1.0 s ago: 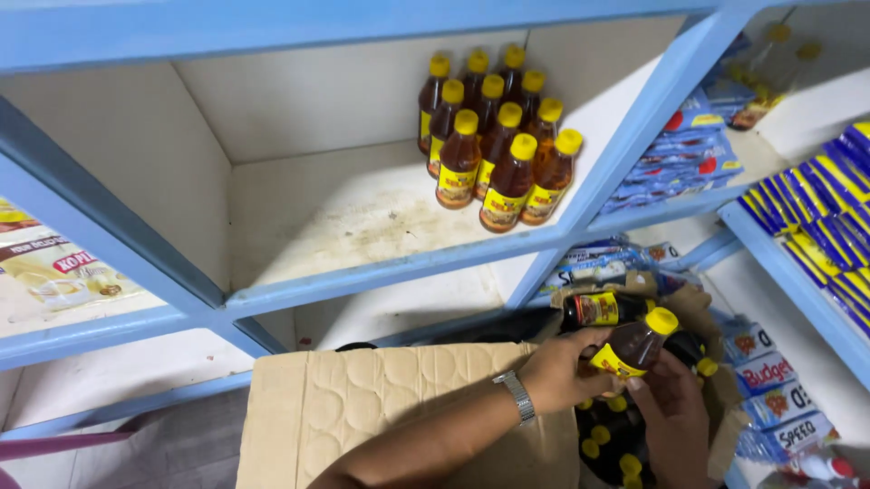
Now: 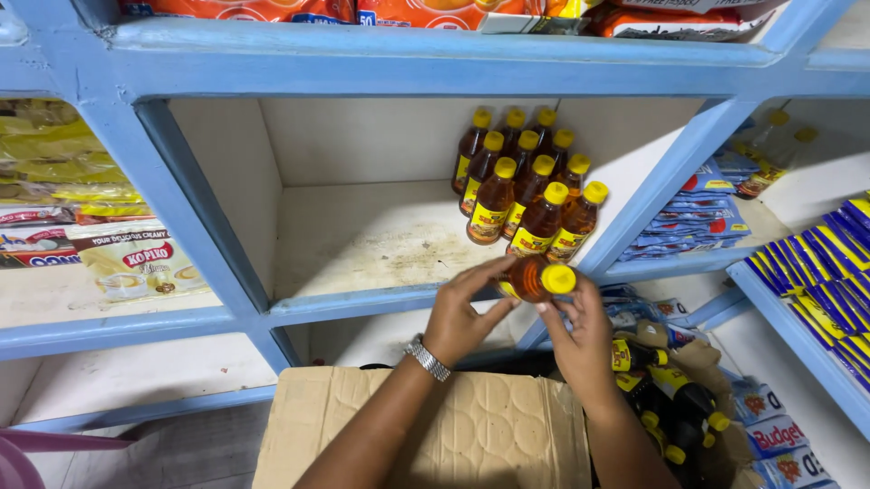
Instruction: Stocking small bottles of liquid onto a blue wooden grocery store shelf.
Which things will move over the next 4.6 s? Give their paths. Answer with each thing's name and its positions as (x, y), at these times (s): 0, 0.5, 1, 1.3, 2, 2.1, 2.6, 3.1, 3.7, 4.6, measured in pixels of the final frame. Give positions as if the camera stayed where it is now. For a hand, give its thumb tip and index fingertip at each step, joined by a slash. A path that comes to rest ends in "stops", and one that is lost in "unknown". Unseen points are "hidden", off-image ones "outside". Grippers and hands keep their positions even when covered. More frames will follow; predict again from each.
amber sauce bottle with yellow cap and label: (533, 280) (506, 253) (498, 249) (499, 244) (499, 243) (499, 241) (506, 236) stops
dark soy sauce bottle with yellow cap and label: (629, 356) (629, 356) (629, 356) (629, 356) (629, 356) (629, 356) (629, 356) (629, 356) (629, 356) (618, 371)
left hand: (517, 302)/(513, 254) (492, 278)/(491, 232) (487, 278)/(483, 238) (485, 276)/(481, 237) (484, 277)/(477, 243) (485, 278)/(478, 243) (481, 272)/(482, 239) (479, 266)/(479, 236) (524, 315)/(525, 304) (595, 377)/(581, 372)
right hand: (542, 303)/(559, 271) (513, 276)/(528, 249) (503, 276)/(526, 244) (491, 293)/(522, 261) (490, 295)/(499, 284) (490, 295)/(500, 282) (494, 293)/(505, 277) (500, 315)/(511, 284) (640, 411)/(648, 398) (638, 385)/(672, 371)

